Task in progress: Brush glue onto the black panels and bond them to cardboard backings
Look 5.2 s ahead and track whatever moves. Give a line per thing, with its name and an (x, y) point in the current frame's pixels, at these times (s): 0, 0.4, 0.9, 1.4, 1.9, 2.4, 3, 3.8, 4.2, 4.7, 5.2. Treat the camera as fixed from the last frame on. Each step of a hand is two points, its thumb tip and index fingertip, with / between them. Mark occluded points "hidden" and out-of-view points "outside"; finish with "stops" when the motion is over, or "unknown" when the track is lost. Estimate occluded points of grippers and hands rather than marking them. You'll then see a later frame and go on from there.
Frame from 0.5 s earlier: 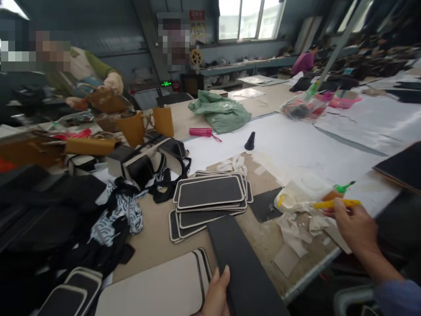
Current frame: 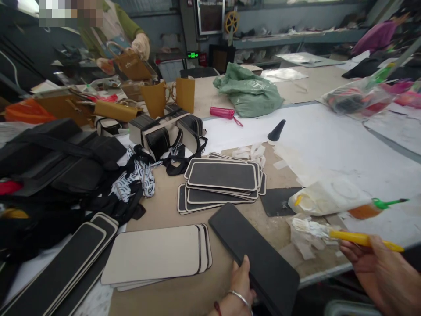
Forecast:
yellow-handled glue brush: (345, 236) (322, 238) (294, 240) (238, 227) (313, 244) (253, 254) (314, 273) (287, 247) (257, 244) (233, 224) (233, 239)
black panel: (253, 255) (256, 247) (248, 240) stops
stack of black panels: (253, 257) (256, 250) (248, 243) stops
left hand: (247, 253)/(248, 253) (253, 255)/(251, 258) (252, 270)/(253, 278) (209, 257)/(216, 248) (207, 254)/(216, 248) (199, 251)/(211, 248) (202, 252)/(212, 249) (203, 256)/(213, 249) stops

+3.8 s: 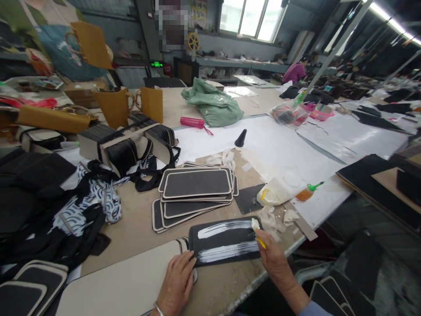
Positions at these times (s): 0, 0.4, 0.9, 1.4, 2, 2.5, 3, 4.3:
yellow-handled glue brush: (259, 237) (236, 241) (214, 229) (215, 243) (271, 240) (249, 238) hidden (283, 240)
black panel: (227, 241) (227, 241) (227, 241) (227, 241) (227, 241) (227, 241) (230, 240) (222, 251)
left hand: (187, 271)/(196, 260) (186, 272)/(197, 260) (186, 274)/(196, 260) (186, 273)/(196, 261) (186, 274)/(197, 260) (187, 275)/(192, 258) (199, 240)/(196, 226) (182, 246)/(187, 249)
right hand: (260, 242)/(255, 232) (240, 246)/(234, 235) (217, 228)/(217, 226) (226, 239)/(226, 236) (272, 244)/(272, 238) (253, 235)/(252, 236) unknown

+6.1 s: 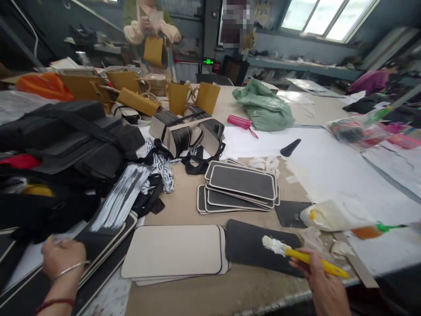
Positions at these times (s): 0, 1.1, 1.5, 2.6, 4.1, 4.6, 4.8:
yellow-handled glue brush: (301, 256) (327, 255) (370, 236) (346, 246) (319, 246) (260, 259) (278, 261)
black panel: (117, 206) (128, 196) stops
left hand: (84, 228)/(87, 217) (232, 259)/(238, 254) (233, 259)/(237, 253) (233, 259)/(238, 252) (230, 257)/(237, 250) (221, 257)/(233, 253) (220, 257)/(233, 253)
right hand: (310, 251)/(299, 251) (330, 251)/(324, 253) (378, 234)/(365, 234) (355, 243)/(342, 241) (322, 244)/(314, 243) (266, 255)/(258, 255) (284, 258)/(276, 257)

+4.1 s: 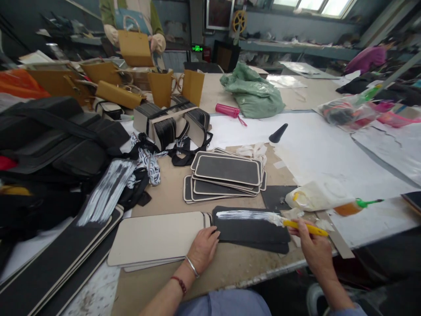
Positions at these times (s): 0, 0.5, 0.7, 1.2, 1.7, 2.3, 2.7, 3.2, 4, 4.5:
yellow-handled glue brush: (296, 225) (239, 240) (257, 241) (309, 246) (296, 231) (227, 226) (236, 241) (289, 234) (283, 225) (302, 218)
right hand: (298, 222)/(293, 222) (243, 236)/(238, 236) (261, 238)/(257, 237) (314, 242)/(309, 243) (292, 235)/(290, 230) (226, 231)/(221, 224) (236, 247)/(230, 240) (289, 232)/(286, 231) (288, 221)/(281, 221) (307, 214)/(302, 216)

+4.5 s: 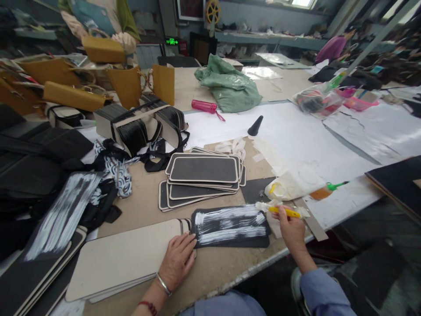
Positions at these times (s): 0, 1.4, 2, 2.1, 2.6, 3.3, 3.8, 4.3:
yellow-handled glue brush: (278, 210) (234, 221) (270, 248) (288, 260) (280, 243) (284, 257) (275, 262) (266, 259)
black panel: (230, 226) (230, 226) (230, 226) (230, 226) (230, 226) (229, 225) (218, 224) (216, 225)
left hand: (191, 251)/(198, 242) (189, 252)/(197, 242) (189, 250)/(197, 242) (190, 244)/(198, 235) (196, 243)/(198, 232) (209, 242)/(210, 234) (251, 239)/(249, 247) (245, 239)/(243, 245)
right hand: (281, 206)/(278, 208) (233, 219)/(235, 217) (270, 237)/(266, 242) (281, 238)/(277, 247) (273, 237)/(271, 236) (269, 231)/(271, 237) (257, 243)/(260, 252) (251, 249)/(253, 257)

